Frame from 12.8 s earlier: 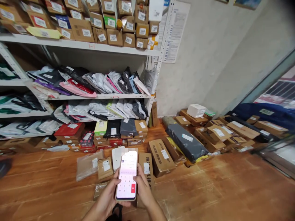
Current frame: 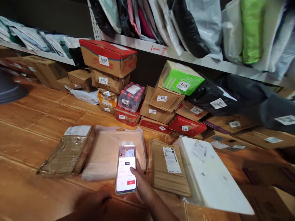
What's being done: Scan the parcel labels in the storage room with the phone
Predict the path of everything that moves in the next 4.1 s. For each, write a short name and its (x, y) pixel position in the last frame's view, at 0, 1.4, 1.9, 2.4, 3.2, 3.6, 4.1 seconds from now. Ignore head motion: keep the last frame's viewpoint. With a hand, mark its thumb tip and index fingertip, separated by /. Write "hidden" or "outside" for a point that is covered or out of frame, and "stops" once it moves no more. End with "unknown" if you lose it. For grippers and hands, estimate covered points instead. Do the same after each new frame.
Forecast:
smartphone: (126, 169) (125, 176) (78, 171) (90, 172) (46, 173) (44, 174) (55, 173)
small brown parcel wrapped in shiny tape: (69, 150) (69, 150) (69, 150) (55, 158) (51, 163) stops
left hand: (106, 204)/(110, 202) (106, 205)/(109, 205) (88, 167)/(89, 156) (27, 187)/(51, 151) (20, 194)/(43, 158) (19, 194)/(43, 158) (34, 186)/(45, 155)
right hand: (130, 167)/(130, 156) (128, 193)/(132, 161) (82, 175)/(88, 155) (89, 172)/(98, 158) (47, 162)/(60, 157) (45, 162)/(58, 157) (50, 186)/(69, 154)

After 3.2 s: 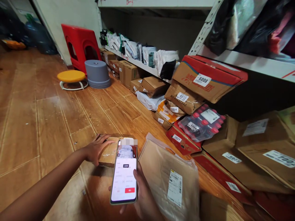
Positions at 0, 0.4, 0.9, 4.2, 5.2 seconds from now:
smartphone: (125, 174) (125, 175) (132, 182) hidden hidden
left hand: (96, 164)/(111, 142) (95, 164)/(111, 142) (103, 164)/(114, 142) unknown
right hand: (133, 169)/(130, 158) (134, 170)/(130, 159) (135, 203)/(139, 163) unknown

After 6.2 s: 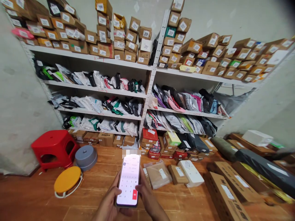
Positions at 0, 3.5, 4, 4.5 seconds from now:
smartphone: (129, 180) (125, 117) (127, 115) (132, 113)
right hand: (136, 188)/(133, 165) (127, 116)/(125, 117) (128, 113)/(128, 116) (133, 111)/(133, 113)

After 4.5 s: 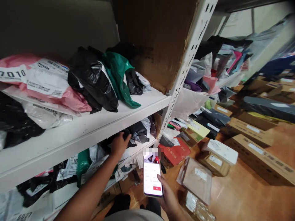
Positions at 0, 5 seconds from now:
smartphone: (153, 175) (121, 140)
right hand: (157, 174)/(149, 166) (121, 148)/(122, 130)

